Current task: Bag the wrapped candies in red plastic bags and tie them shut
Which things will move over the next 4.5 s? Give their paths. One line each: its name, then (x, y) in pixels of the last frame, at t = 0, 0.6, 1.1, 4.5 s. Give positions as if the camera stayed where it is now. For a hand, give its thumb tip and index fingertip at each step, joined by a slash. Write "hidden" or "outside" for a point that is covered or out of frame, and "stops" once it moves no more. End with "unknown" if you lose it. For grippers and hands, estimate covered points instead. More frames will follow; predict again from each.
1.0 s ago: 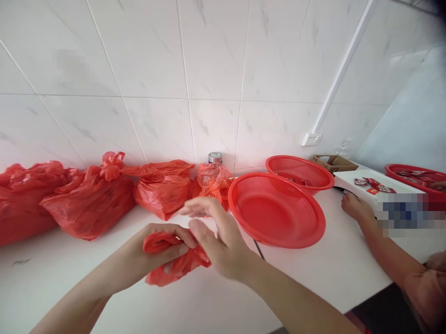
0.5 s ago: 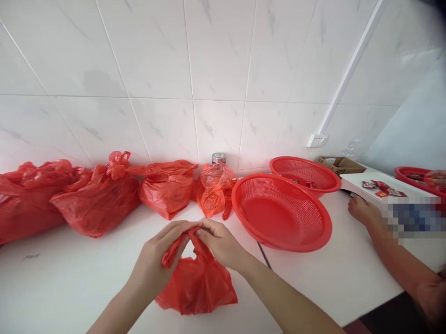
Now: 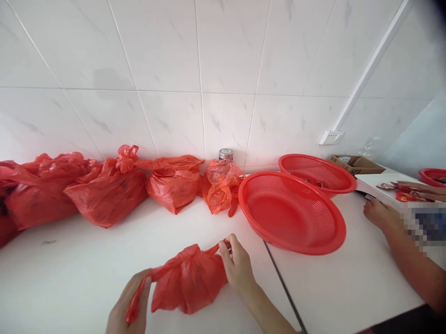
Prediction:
red plastic bag: (188, 279) (196, 274) (198, 269) hidden
left hand: (150, 281)/(155, 275) (172, 257)/(179, 255) (169, 259)/(183, 248) (101, 274)/(112, 267)
right hand: (222, 245)/(224, 254) (217, 253)/(221, 249) (217, 252)/(215, 249) (224, 275)/(198, 259)

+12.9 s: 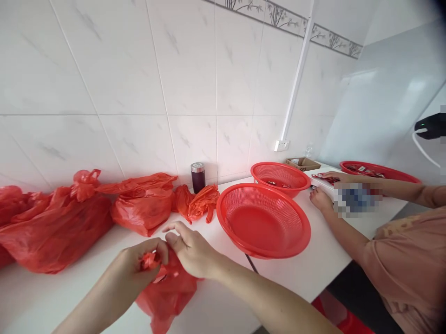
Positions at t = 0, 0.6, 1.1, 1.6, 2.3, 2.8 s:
red plastic bag: (166, 290) (157, 303) (164, 297) (174, 286) (172, 307) (166, 304)
left hand: (158, 264)/(158, 269) (130, 294)/(132, 302) (144, 278)/(149, 288) (145, 283)/(152, 285) (143, 312)/(155, 296) (116, 304)/(119, 325)
right hand: (169, 234)/(161, 233) (184, 255)/(193, 258) (185, 275)/(185, 267) (210, 264)/(200, 261) (187, 283)/(183, 277) (200, 264)/(198, 263)

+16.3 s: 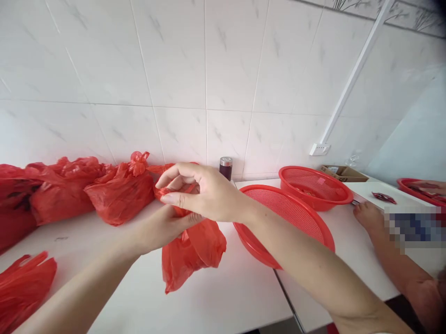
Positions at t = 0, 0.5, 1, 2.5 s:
red plastic bag: (192, 249) (182, 257) (197, 256) (166, 269)
left hand: (200, 206)/(193, 211) (188, 202)/(184, 222) (175, 221)/(186, 220) (134, 278)/(143, 269)
right hand: (172, 194)/(167, 191) (197, 227)/(193, 221) (190, 216)/(183, 214) (203, 237)/(203, 244)

